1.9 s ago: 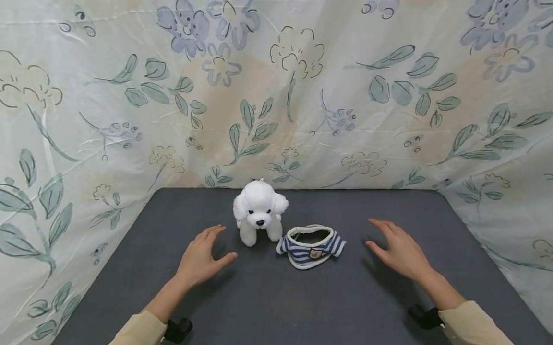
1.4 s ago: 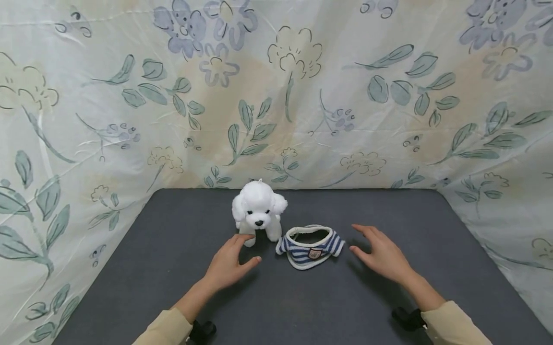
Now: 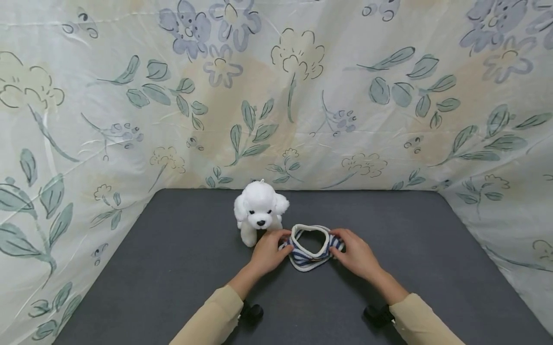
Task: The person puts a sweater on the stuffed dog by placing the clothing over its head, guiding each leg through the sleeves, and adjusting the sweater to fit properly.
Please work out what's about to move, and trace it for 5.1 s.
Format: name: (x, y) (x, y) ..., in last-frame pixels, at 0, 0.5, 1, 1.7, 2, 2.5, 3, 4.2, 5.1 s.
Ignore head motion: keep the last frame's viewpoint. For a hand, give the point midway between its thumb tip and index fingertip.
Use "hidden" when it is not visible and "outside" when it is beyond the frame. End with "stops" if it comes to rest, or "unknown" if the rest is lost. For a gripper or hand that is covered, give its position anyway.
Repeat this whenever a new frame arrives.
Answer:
blue and white striped toy sweater: (310, 255) (312, 256) (311, 254) (299, 217) (283, 204) (262, 197) (256, 199) stops
left hand: (294, 241) (295, 244) (294, 240) (279, 205) (265, 193) (240, 184) (231, 188) (236, 208) (241, 217)
right hand: (332, 241) (335, 245) (338, 237) (329, 198) (314, 184) (290, 176) (282, 178) (282, 204) (281, 207)

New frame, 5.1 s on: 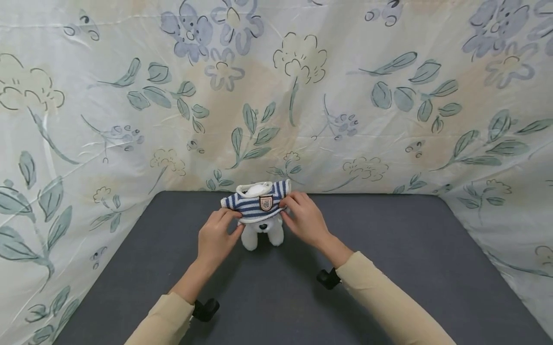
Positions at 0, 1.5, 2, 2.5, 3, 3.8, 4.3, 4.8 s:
white stuffed dog: (262, 226) (260, 208) (261, 212) (260, 204) (260, 204) (263, 208) stops
blue and white striped toy sweater: (258, 204) (261, 227) (263, 232) (261, 224) (264, 224) (264, 229) stops
left hand: (243, 221) (247, 242) (248, 244) (250, 240) (249, 215) (256, 208) stops
right hand: (283, 211) (284, 238) (286, 239) (286, 232) (279, 205) (272, 206) stops

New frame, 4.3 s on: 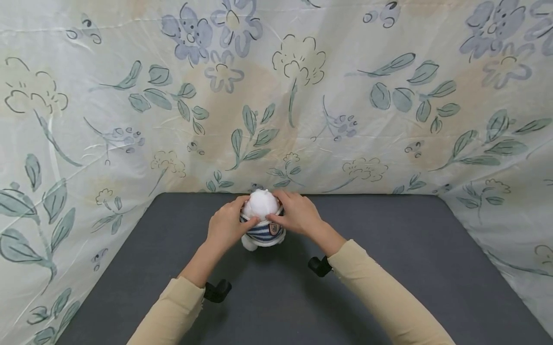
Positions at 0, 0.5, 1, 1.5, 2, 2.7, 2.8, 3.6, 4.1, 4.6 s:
right hand: (271, 206) (272, 207) (272, 205) (272, 208) (275, 212) (275, 216) (275, 217) (275, 218) (276, 214) (280, 211)

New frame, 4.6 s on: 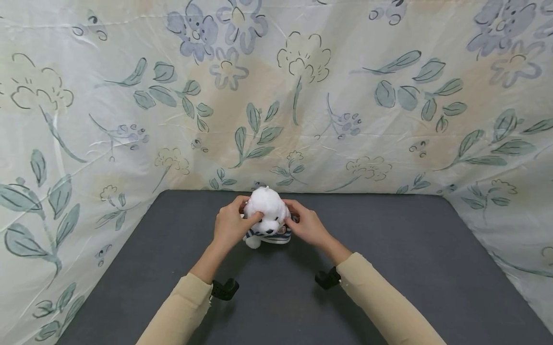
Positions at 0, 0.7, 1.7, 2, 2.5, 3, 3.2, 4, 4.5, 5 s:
left hand: (258, 207) (258, 207) (257, 208) (254, 213) (251, 221) (247, 220) (247, 220) (252, 216) (253, 218) (257, 217)
right hand: (284, 210) (284, 213) (270, 202) (270, 202) (270, 202) (269, 203) (269, 202) (281, 212) stops

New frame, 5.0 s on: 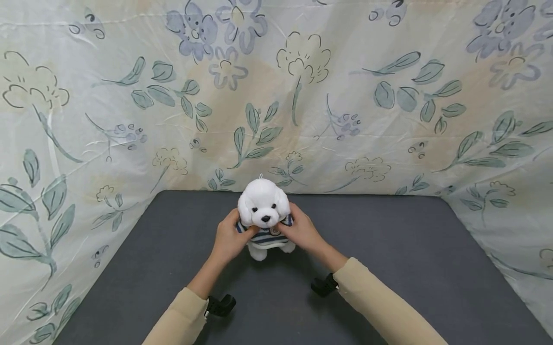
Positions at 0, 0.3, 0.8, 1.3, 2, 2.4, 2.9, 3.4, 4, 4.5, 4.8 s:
white stuffed dog: (264, 215) (272, 217) (286, 229) (298, 248) (298, 247) (296, 246) (296, 247) stops
blue and white striped toy sweater: (267, 236) (273, 236) (284, 236) (296, 229) (296, 223) (296, 223) (297, 223) (302, 223) (302, 219) (300, 214) (300, 214)
left hand: (256, 218) (262, 219) (278, 224) (286, 231) (282, 228) (275, 223) (292, 219) (303, 224) (297, 214) stops
right hand: (278, 212) (283, 213) (296, 217) (307, 224) (313, 224) (313, 224) (313, 224) (313, 223) (311, 217) stops

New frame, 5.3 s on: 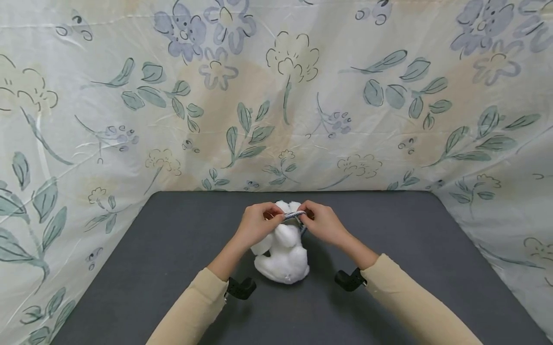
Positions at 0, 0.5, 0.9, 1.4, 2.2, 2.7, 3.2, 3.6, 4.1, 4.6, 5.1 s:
blue and white striped toy sweater: (291, 216) (277, 221) (277, 221) (281, 225) (289, 226) (291, 228) (289, 228) (287, 229) (288, 228) (286, 231) (284, 233)
left hand: (285, 217) (279, 226) (285, 220) (292, 223) (291, 227) (288, 227) (287, 226) (287, 230) stops
right hand: (300, 216) (294, 216) (287, 219) (286, 227) (297, 227) (296, 234) (295, 236) (295, 233) (296, 232) (294, 239) (299, 230)

